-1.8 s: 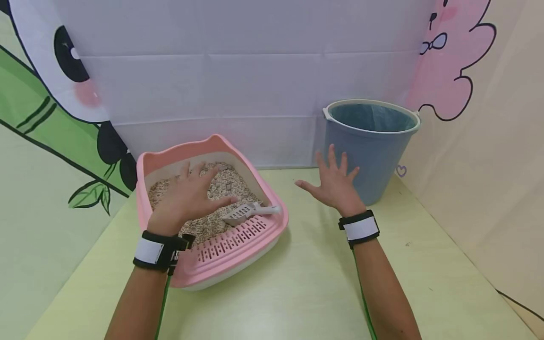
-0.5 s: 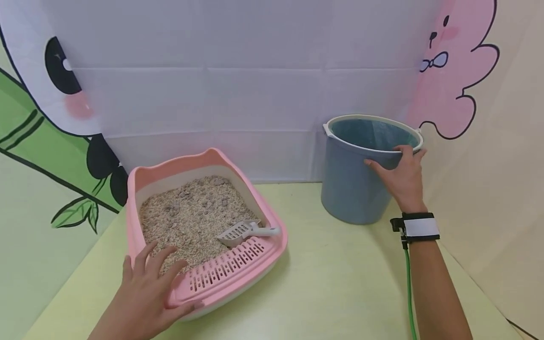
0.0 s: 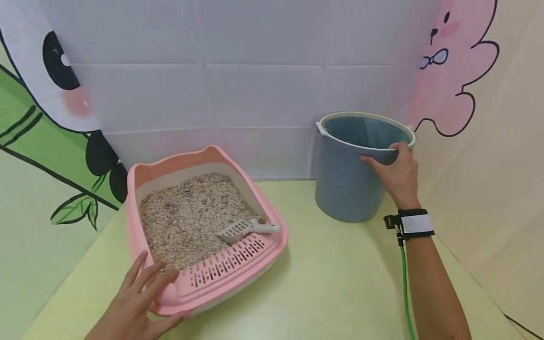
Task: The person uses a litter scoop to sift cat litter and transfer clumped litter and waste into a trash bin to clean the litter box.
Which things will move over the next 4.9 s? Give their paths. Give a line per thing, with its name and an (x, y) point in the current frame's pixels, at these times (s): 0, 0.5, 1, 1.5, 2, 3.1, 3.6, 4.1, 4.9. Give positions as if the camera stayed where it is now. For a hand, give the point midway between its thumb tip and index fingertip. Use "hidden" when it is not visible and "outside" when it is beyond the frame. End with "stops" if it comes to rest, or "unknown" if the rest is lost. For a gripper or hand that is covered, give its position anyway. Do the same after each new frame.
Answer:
blue trash bin: (359, 165) (334, 167) (314, 168) (303, 159) stops
white slotted litter scoop: (243, 228) (243, 228) (243, 228) (243, 228) (235, 226) (237, 207) (246, 207) (249, 212) (239, 219)
left hand: (178, 294) (179, 294) (178, 294) (184, 288) (236, 272) (138, 221) (139, 219) (136, 224) (136, 223)
right hand: (369, 155) (345, 157) (325, 159) (311, 157) (238, 218) (244, 201) (251, 192) (248, 197) (244, 211)

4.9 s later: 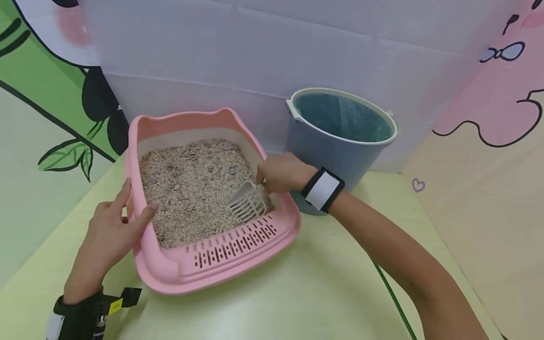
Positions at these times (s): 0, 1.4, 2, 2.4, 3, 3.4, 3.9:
white slotted litter scoop: (248, 201) (193, 215) (215, 160) (216, 119) (212, 90) (231, 164) hidden
right hand: (255, 194) (204, 208) (235, 170) (235, 137) (228, 121) (249, 158) unknown

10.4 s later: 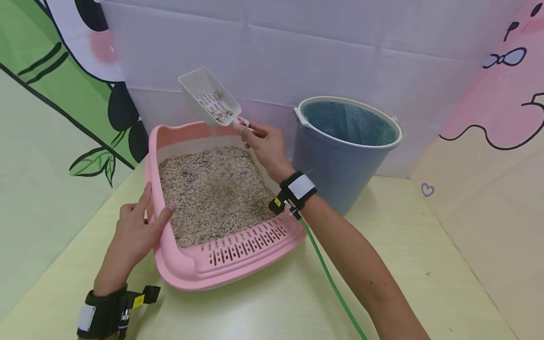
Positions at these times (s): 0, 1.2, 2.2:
white slotted litter scoop: (212, 98) (255, 171) hidden
right hand: (232, 126) (267, 168) unknown

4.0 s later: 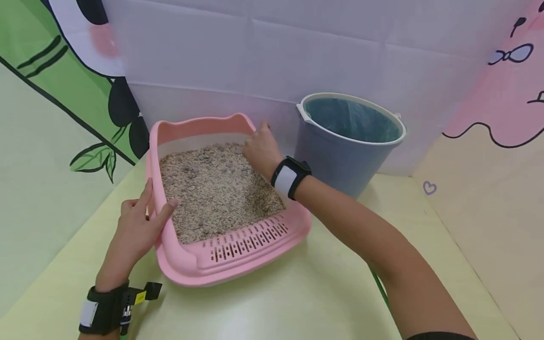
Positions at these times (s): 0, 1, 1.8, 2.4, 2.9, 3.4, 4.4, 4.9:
white slotted litter scoop: (258, 184) (261, 176) (247, 174) (210, 188) (192, 194) (208, 145) (208, 91) (238, 154)
right hand: (252, 152) (251, 153) (253, 163) (219, 177) (206, 187) (227, 155) (228, 117) (257, 151)

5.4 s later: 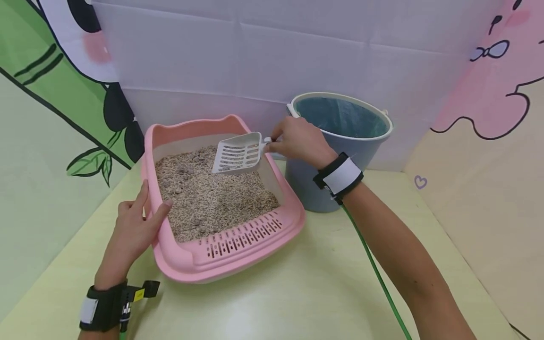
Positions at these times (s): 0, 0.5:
white slotted litter scoop: (241, 153) (230, 127)
right hand: (259, 152) (260, 132)

